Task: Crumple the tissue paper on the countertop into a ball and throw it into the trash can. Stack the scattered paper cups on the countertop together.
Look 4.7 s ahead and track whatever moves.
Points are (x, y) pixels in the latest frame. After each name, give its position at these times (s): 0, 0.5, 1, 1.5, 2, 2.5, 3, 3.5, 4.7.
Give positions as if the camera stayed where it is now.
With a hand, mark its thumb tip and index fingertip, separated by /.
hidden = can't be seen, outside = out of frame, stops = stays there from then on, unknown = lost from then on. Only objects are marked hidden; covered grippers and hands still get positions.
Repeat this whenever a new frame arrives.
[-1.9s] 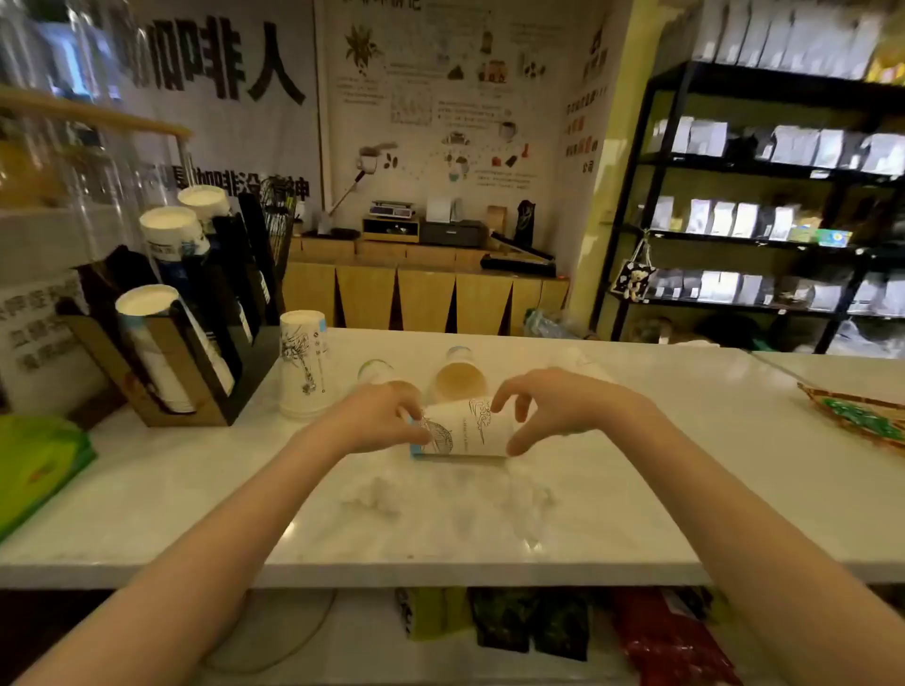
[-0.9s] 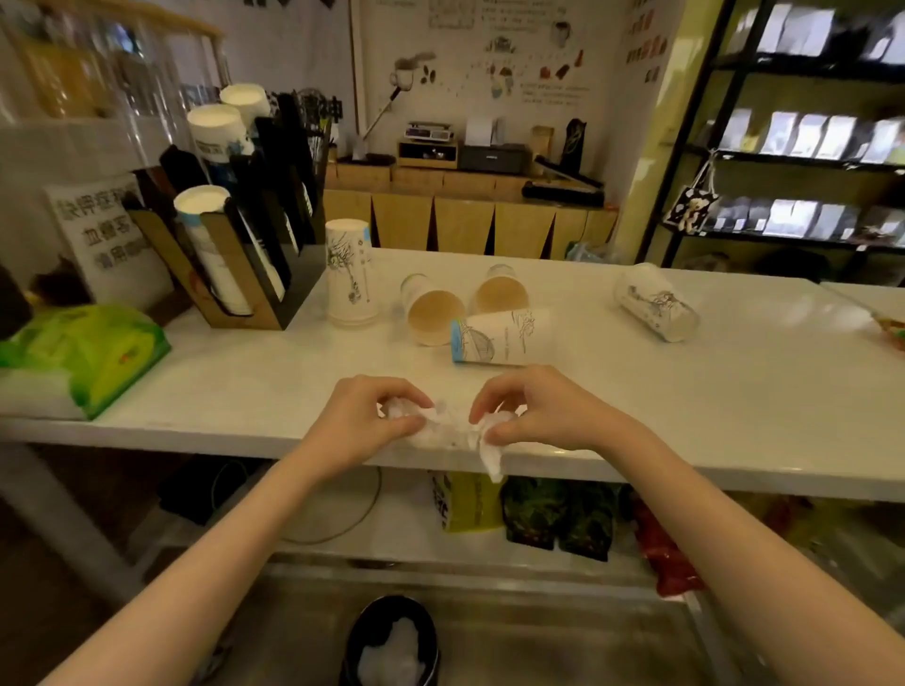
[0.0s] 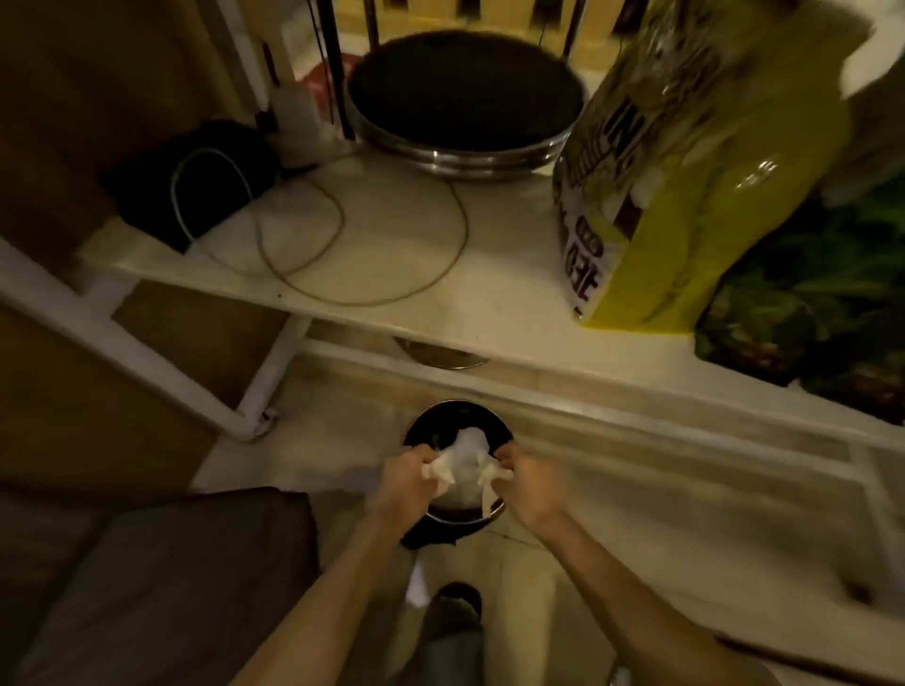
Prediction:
crumpled white tissue: (440, 471) (446, 477) (471, 523) (471, 523) hidden hidden hidden hidden hidden
crumpled white tissue: (491, 480) (473, 474) (493, 514) (493, 514) hidden hidden hidden hidden hidden
left hand: (432, 482)/(434, 464) (446, 482)/(434, 453) (498, 449)/(475, 397) unknown
right hand: (496, 481)/(495, 455) (477, 473)/(481, 442) (505, 438)/(516, 387) unknown

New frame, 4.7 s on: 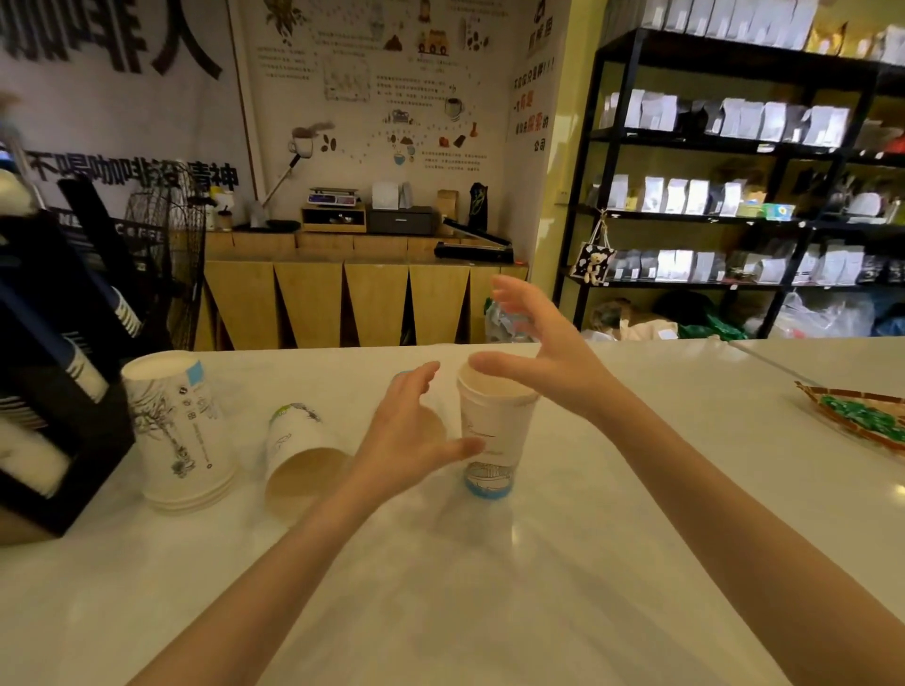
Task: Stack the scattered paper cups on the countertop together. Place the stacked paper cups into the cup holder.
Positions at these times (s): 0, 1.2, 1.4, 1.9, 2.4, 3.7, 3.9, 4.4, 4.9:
white paper cup with blue base: (493, 436) (493, 436) (493, 436) (493, 436) (493, 436) (486, 437) (466, 419) (308, 350) (212, 264)
white printed paper cup: (304, 461) (302, 418) (330, 338) (489, 316) (494, 379) hidden hidden hidden hidden
white paper cup with tree drawing: (430, 421) (377, 357) (448, 280) (654, 219) (539, 302) hidden hidden hidden hidden
left hand: (486, 438)/(440, 359) (279, 372)/(283, 358) (290, 292)/(292, 281) (459, 271)/(457, 266) (468, 332)/(470, 344) (502, 424)/(458, 326) (482, 400)/(448, 322) (271, 316)/(227, 294) (176, 331)/(86, 278)
right hand: (464, 353)/(489, 273) (402, 323)/(389, 284) (495, 235)/(497, 214) (701, 232)/(723, 223) (581, 250)/(576, 232) (483, 455)/(465, 386) (461, 436)/(449, 373) (332, 391)/(330, 360) (200, 216)/(251, 175)

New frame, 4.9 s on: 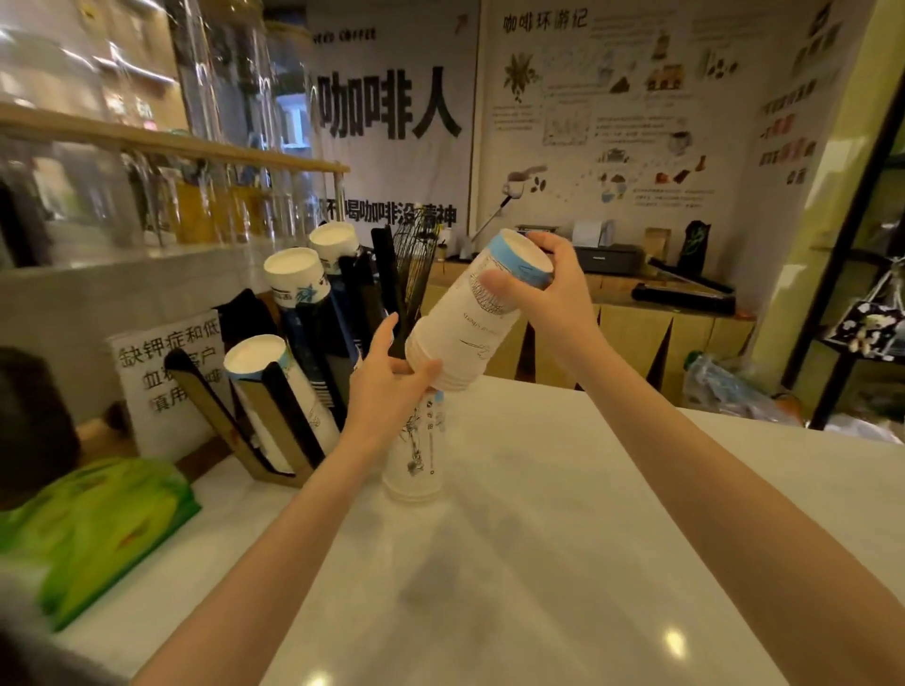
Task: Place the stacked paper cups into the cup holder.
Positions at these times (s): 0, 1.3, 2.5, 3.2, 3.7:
white paper cup with blue base: (482, 307) (416, 408) (385, 212) (219, 230) (236, 305)
short stack of tree-print paper cups: (416, 447) (414, 483) (376, 326) (213, 348) hidden
left hand: (443, 358)/(392, 308) (432, 480)/(374, 422) (396, 341)/(356, 249) (245, 339)/(209, 285) (249, 395)/(244, 324)
right hand: (484, 267)/(523, 232) (411, 426)/(436, 367) (394, 349)/(406, 271) (225, 356)/(256, 276) (246, 359)/(274, 338)

